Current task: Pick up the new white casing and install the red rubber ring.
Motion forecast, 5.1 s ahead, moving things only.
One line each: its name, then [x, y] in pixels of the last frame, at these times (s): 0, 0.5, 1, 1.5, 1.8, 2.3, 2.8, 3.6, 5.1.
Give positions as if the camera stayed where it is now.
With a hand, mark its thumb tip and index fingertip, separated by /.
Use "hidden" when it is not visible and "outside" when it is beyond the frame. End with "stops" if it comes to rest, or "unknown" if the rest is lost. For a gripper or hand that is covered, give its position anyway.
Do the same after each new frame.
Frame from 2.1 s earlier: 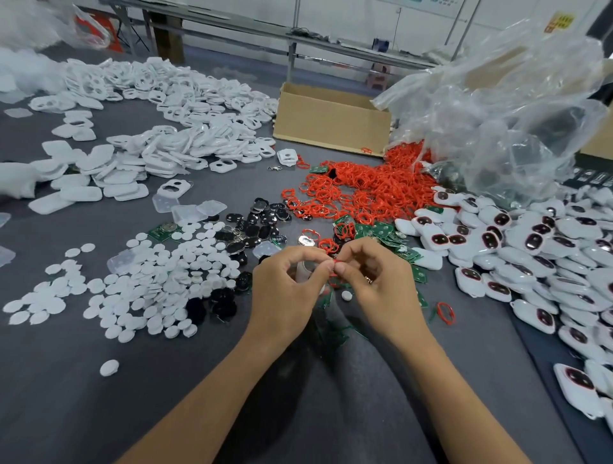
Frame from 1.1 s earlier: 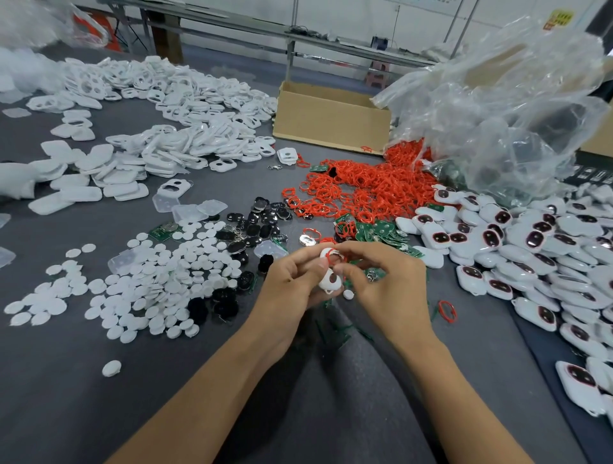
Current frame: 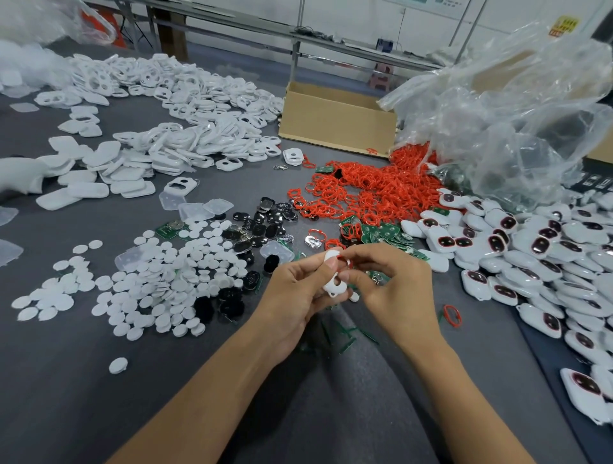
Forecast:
white front casing: [334, 273] [334, 273] [334, 274] [332, 272] [330, 271] [327, 273] [328, 274] [333, 265] [315, 264]
red rubber ring: [341, 260] [340, 259] [338, 259] [335, 257] [333, 256] [331, 257] [332, 260] [335, 256] [314, 256]
left hand: [337, 260]/[349, 256] [329, 254]/[351, 261] [329, 253]/[353, 258] [330, 254]/[350, 260] [330, 257]/[349, 253] [331, 257]/[347, 252] [326, 256]/[345, 254] [332, 252]/[325, 243] [317, 267]/[321, 254]
right hand: [343, 273]/[338, 252] [340, 266]/[336, 248] [340, 266]/[335, 248] [339, 266]/[335, 248] [339, 265]/[336, 247] [337, 267]/[338, 255] [333, 271]/[334, 260] [344, 256]/[334, 247] [254, 227]/[246, 216]

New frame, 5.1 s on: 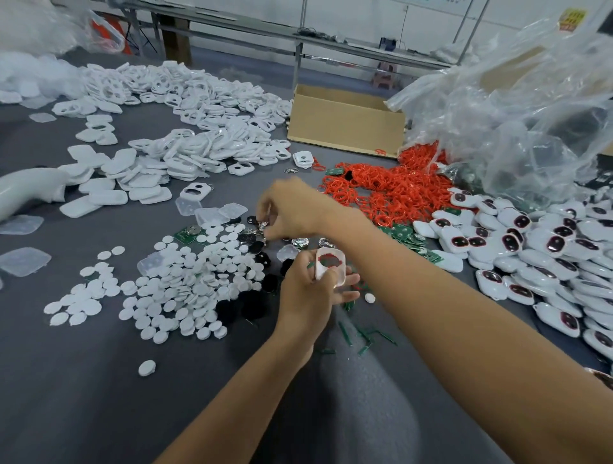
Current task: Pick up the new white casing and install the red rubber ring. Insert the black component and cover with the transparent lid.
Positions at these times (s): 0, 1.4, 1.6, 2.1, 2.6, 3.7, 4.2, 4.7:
small white round button: [370, 298] [370, 298] [370, 298] [370, 298] [370, 298] [378, 276] [343, 271] [344, 270]
left hand: [333, 269]/[336, 256] [329, 257]/[328, 251] [333, 256]/[335, 251] [333, 258]/[328, 252] [325, 258]/[331, 251] [324, 259]/[328, 252] [330, 262]/[334, 256] [331, 264]/[343, 258]
right hand: [269, 231]/[261, 220] [390, 255]/[372, 239] [394, 264]/[373, 259] [390, 267]/[380, 257] [391, 273]/[377, 257] [381, 273]/[375, 273] [343, 272]/[343, 266] [345, 268]/[343, 259]

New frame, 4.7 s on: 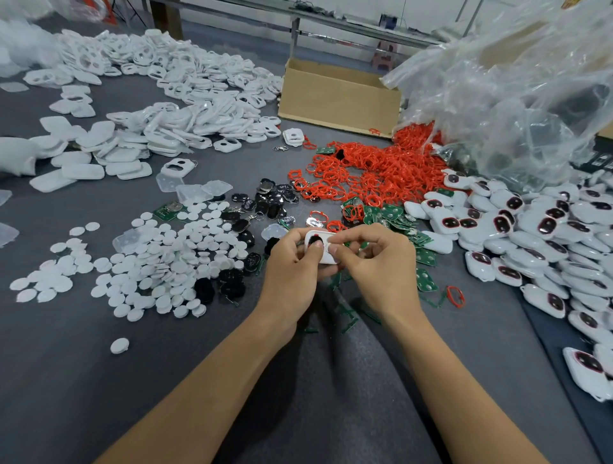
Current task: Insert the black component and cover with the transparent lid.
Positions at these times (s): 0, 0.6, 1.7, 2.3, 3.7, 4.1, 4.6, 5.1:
black oval insert: [315, 242] [303, 242] [306, 245] [304, 242] [310, 243] [309, 248] [311, 250] hidden
transparent lid: [274, 232] [274, 232] [274, 232] [274, 232] [274, 232] [274, 232] [287, 206] [320, 251]
left hand: [318, 242]/[330, 236] [320, 244]/[323, 234] [319, 251]/[324, 239] [314, 245]/[328, 239] [317, 245]/[329, 241] [323, 258]/[329, 247] [324, 256]/[331, 246] [284, 214]/[329, 238]
right hand: [331, 246]/[328, 237] [340, 251]/[322, 233] [369, 243]/[365, 231] [368, 234]/[372, 219] [370, 249]/[369, 236] [293, 205]/[278, 202] [299, 191]/[291, 190] [308, 244]/[302, 227]

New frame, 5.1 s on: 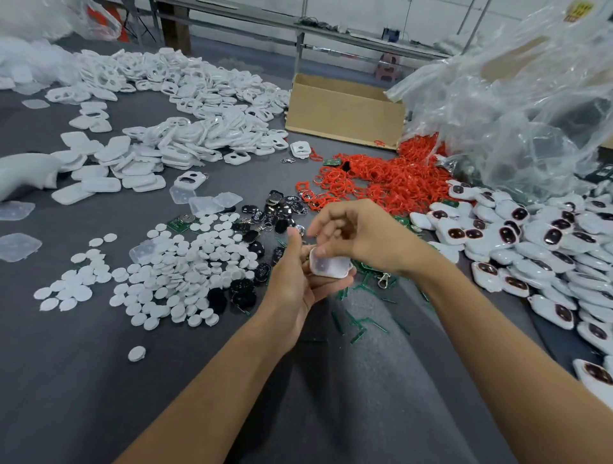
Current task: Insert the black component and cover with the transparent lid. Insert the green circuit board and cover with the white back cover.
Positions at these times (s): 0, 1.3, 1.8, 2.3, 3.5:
green circuit board: hidden hidden [375, 262] [367, 260] [329, 262]
left hand: [294, 226]/[337, 249] [297, 227]/[337, 247] [322, 254]/[338, 254] [324, 274]/[339, 254] [320, 251]/[341, 251]
right hand: [316, 256]/[311, 239] [315, 249]/[313, 236] [407, 235]/[392, 230] [375, 264]/[375, 254] [338, 264]/[340, 254]

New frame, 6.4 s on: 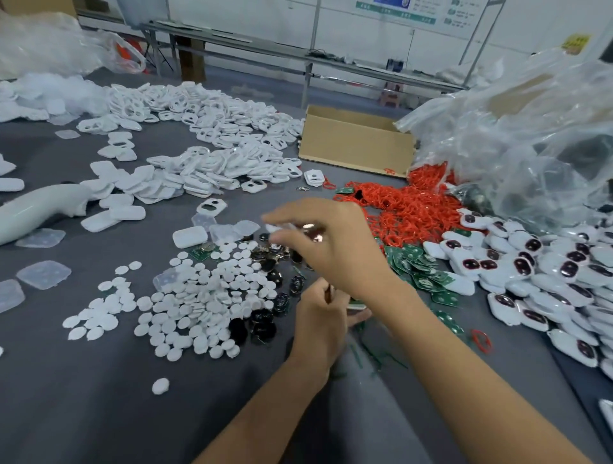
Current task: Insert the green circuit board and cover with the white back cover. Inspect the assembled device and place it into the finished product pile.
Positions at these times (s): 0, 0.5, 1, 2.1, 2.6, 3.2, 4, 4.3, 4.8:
white back cover: [280, 229] [396, 281] [390, 310] [387, 305] [393, 308] [387, 301] [387, 306] [386, 306] [391, 311]
right hand: [269, 231]/[265, 216] [389, 269]/[391, 256] [384, 277]/[389, 301] [355, 295]/[356, 284] [366, 281]/[363, 282] [392, 283]/[377, 291] [352, 295]/[354, 282] [351, 295]/[354, 284] [355, 290]/[358, 287]

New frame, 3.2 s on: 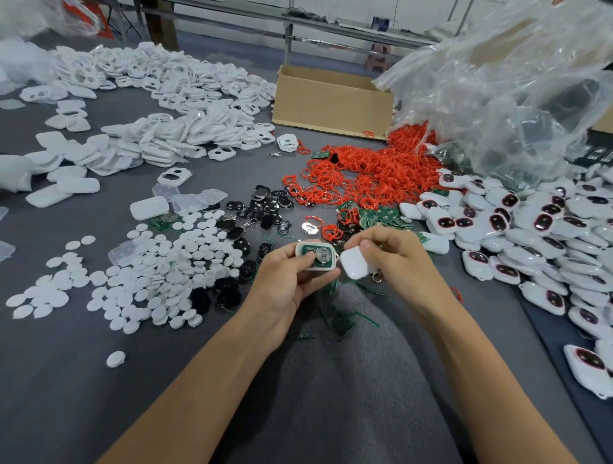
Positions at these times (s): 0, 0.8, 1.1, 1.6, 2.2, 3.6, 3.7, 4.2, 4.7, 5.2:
white front casing: [316, 256] [316, 257] [315, 257] [315, 256] [316, 259] [326, 262] [323, 257] [316, 238] [332, 250] [315, 242]
red rubber ring: hidden hidden hidden hidden hidden hidden hidden [313, 235] [331, 244] [317, 237]
black oval insert: hidden hidden hidden hidden hidden hidden hidden [313, 235] [331, 244] [317, 237]
white back cover: [357, 261] [357, 266] [356, 267] [360, 271] [323, 256] [327, 260] [324, 255] hidden hidden hidden
left hand: [311, 255]/[327, 248] [291, 226]/[326, 244] [292, 226]/[327, 241] [316, 253]/[332, 249] [300, 237]/[325, 246] [320, 249]/[337, 250] [319, 246]/[333, 241] [315, 244]/[319, 222] [326, 252]/[337, 229] [315, 247]/[320, 220]
right hand: [362, 243]/[346, 252] [320, 257]/[324, 245] [320, 257]/[324, 247] [322, 251]/[326, 248] [337, 246]/[322, 239] [330, 258]/[314, 245] [326, 254]/[311, 243] [318, 253]/[317, 236] [334, 257]/[319, 243] [316, 256]/[313, 223]

